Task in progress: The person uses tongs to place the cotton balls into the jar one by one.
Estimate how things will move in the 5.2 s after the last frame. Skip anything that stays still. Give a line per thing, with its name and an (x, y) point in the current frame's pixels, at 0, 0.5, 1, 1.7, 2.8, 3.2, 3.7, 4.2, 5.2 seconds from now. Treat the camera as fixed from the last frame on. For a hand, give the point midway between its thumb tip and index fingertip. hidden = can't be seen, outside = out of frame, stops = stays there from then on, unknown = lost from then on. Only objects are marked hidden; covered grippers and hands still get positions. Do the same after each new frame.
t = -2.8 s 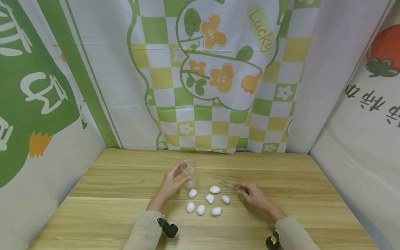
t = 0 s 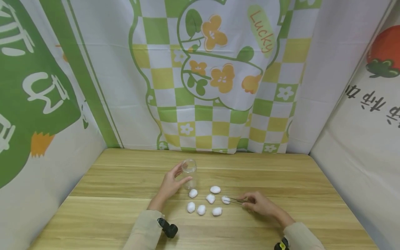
metal tongs: (240, 201) (240, 200) (239, 199) (238, 195) (233, 183) (227, 180) (222, 176) (218, 173) (208, 170)
white cotton ball: (226, 200) (226, 200) (225, 198) (224, 193) (217, 180) (212, 176) (207, 173) (203, 170) (193, 165)
right hand: (233, 200) (234, 200) (233, 198) (231, 194) (225, 182) (221, 179) (216, 176) (212, 173) (202, 170)

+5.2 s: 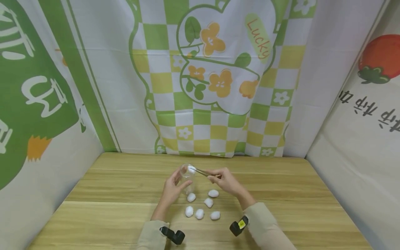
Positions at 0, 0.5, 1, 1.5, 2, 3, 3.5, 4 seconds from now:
metal tongs: (207, 174) (203, 174) (203, 175) (205, 175) (210, 178) (222, 188) (226, 194) (226, 196)
white cotton ball: (191, 169) (189, 169) (189, 170) (189, 187) stops
right hand: (200, 173) (197, 173) (197, 174) (201, 175) (206, 178) (216, 186) (218, 192) (219, 195)

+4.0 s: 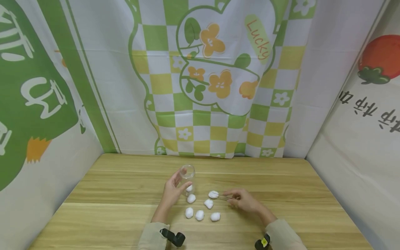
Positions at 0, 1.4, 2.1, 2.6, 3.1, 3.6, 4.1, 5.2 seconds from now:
metal tongs: (226, 197) (226, 197) (226, 195) (227, 193) (226, 190) (225, 186) (223, 182) (215, 174)
white cotton ball: (213, 194) (213, 195) (212, 192) (213, 191) (212, 187) (211, 183) (209, 178) (201, 171)
right hand: (219, 196) (219, 196) (220, 193) (220, 191) (220, 188) (220, 185) (218, 181) (210, 174)

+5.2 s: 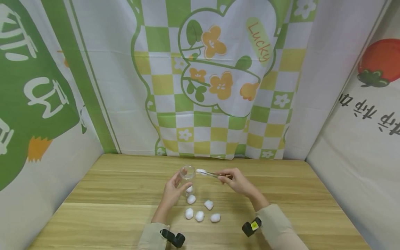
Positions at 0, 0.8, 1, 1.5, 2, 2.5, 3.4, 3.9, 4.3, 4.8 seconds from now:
metal tongs: (216, 175) (207, 175) (205, 175) (203, 174) (203, 173) (203, 173) (211, 178) (214, 182) (217, 187) (219, 191)
white cotton ball: (201, 172) (192, 171) (191, 171) (188, 170) (187, 169) hidden hidden hidden hidden hidden
right hand: (210, 175) (202, 174) (201, 174) (198, 173) (196, 172) (198, 172) (206, 177) (209, 182) (211, 186) (213, 190)

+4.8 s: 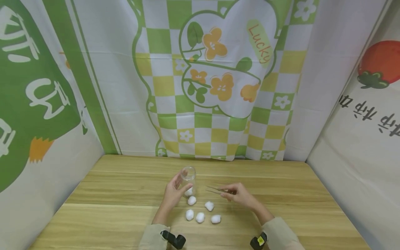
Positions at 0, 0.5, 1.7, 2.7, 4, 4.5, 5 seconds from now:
metal tongs: (220, 192) (221, 198) (223, 205) (222, 206) (222, 202) (223, 198) (223, 196)
white cotton ball: (209, 206) (209, 206) (209, 206) (209, 206) (208, 202) (209, 198) (209, 194)
right hand: (214, 191) (215, 196) (217, 203) (218, 206) (217, 201) (218, 198) (218, 195)

